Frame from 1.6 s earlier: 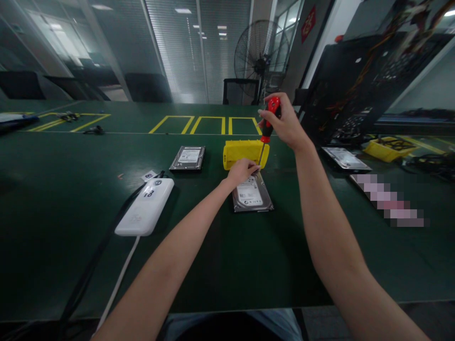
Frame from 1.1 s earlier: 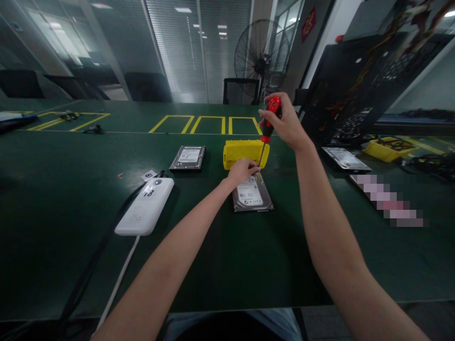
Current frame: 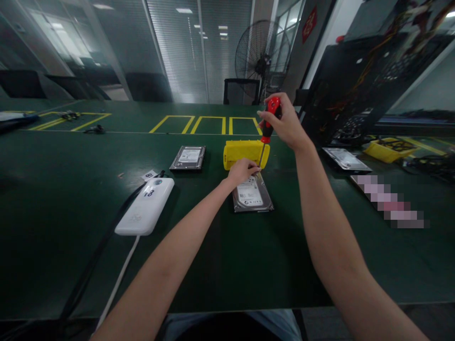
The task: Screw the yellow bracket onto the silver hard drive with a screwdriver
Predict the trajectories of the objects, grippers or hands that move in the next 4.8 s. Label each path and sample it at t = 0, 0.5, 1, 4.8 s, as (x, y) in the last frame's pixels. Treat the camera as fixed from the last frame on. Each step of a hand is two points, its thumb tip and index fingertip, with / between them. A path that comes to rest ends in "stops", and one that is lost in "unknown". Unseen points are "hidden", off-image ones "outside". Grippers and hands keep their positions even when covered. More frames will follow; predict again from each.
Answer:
right hand: (259, 114)/(263, 100) (258, 114)/(263, 100) (257, 114)/(262, 99) (260, 170)/(253, 171)

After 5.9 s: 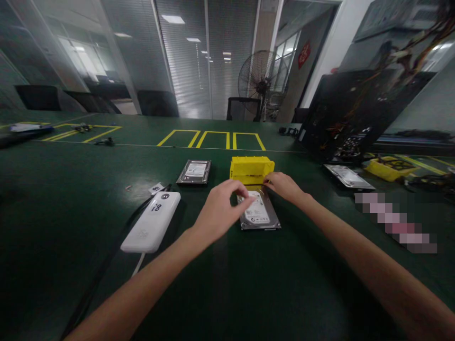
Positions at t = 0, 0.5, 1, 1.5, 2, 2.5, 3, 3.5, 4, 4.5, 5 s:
red and black screwdriver: hidden (290, 187) (290, 187) hidden hidden hidden hidden (299, 194) (289, 140) (276, 148) (273, 150)
left hand: (248, 203)/(245, 202) (233, 181)/(228, 177) (232, 182)/(230, 180) (231, 182)/(229, 179) (230, 182)/(229, 179) (230, 182)/(228, 178) (232, 179)/(231, 177) (263, 194)/(263, 188) stops
right hand: (266, 184)/(264, 185) (251, 176)/(251, 175) (253, 176)/(252, 175) (262, 179)/(260, 178) (266, 187)/(263, 185) (267, 188)/(264, 186) (267, 189)/(262, 186) (284, 193)/(291, 184) (288, 133)/(303, 104) (271, 146)/(283, 116) (268, 149)/(279, 120)

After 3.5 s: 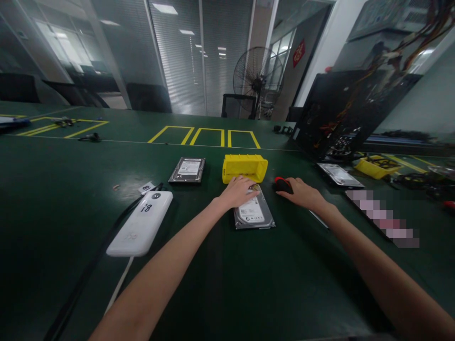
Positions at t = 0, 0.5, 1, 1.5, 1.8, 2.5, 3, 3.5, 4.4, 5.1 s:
red and black screwdriver: (293, 192) (285, 138) (271, 145) (268, 148) (268, 148) (268, 148) (268, 148) (267, 148) (269, 148) (270, 150)
right hand: (279, 191)/(285, 182) (284, 130)/(299, 101) (266, 144)/(279, 113) (264, 146)/(275, 117) (263, 146)/(274, 116) (263, 147)/(274, 119) (259, 141)/(270, 121) (257, 140)/(269, 119) (270, 129)/(268, 125) (276, 125)/(272, 126)

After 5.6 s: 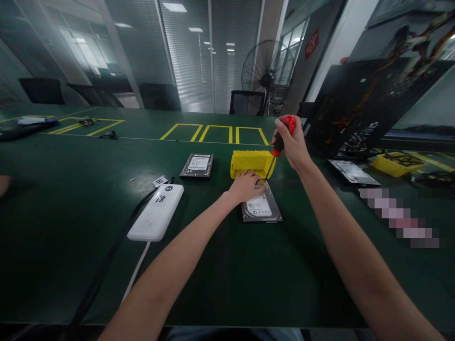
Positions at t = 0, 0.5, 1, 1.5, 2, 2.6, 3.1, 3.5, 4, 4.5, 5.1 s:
red and black screwdriver: (279, 145) (278, 146) (280, 145) (279, 146) (281, 144) (280, 144) (281, 144) (294, 139) (291, 142) (284, 142) (281, 144)
left hand: (267, 188)/(260, 179) (267, 188)/(260, 180) (267, 187)/(260, 180) (267, 187)/(261, 180) (270, 179)/(266, 179) (269, 178)/(269, 177) (268, 178)/(267, 177) (266, 179)/(267, 180) (265, 179)/(266, 179) stops
right hand: (278, 123)/(279, 120) (279, 122)/(285, 123) (291, 118)/(282, 116) (279, 121)/(286, 123) (295, 116)/(284, 121) (293, 119)/(283, 120) (296, 119)/(284, 119) (317, 108)/(302, 112) (308, 112)/(294, 115) (301, 116)/(289, 114) (296, 118)/(286, 118)

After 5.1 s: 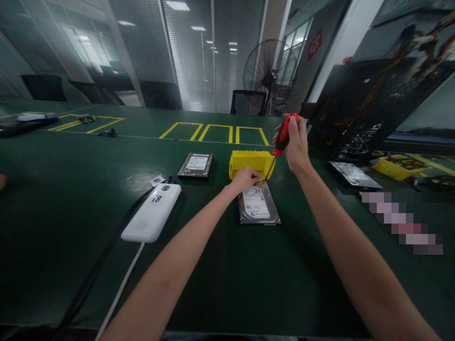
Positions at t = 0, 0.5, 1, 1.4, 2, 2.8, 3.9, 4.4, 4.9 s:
left hand: (261, 180)/(262, 180) (261, 180)/(261, 181) (261, 180)/(262, 181) (261, 179)/(262, 180) (262, 180)/(267, 174) (259, 180)/(267, 176) (260, 180)/(267, 170) (260, 180)/(267, 173) (260, 179)/(267, 176)
right hand: (296, 118)/(286, 118) (293, 120)/(282, 119) (297, 123)/(293, 120) (293, 122)/(290, 122) (298, 115)/(274, 124) (301, 116)/(276, 126) (308, 111)/(281, 124) (305, 110)/(278, 123) (294, 112)/(280, 122)

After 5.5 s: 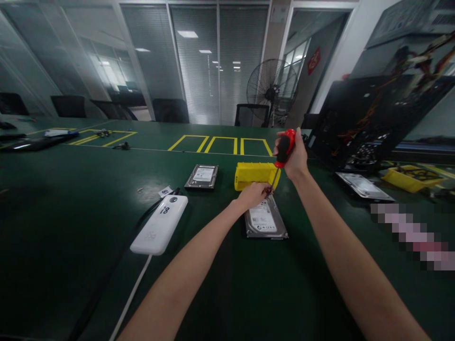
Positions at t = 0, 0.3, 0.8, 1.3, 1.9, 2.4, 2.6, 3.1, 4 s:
right hand: (306, 126)/(282, 136) (292, 129)/(286, 138) (297, 128)/(289, 139) (296, 129)/(289, 139) (294, 131)/(292, 138) (300, 130)/(294, 135) (301, 130)/(290, 136) (292, 132)/(293, 136) (308, 130)/(288, 134)

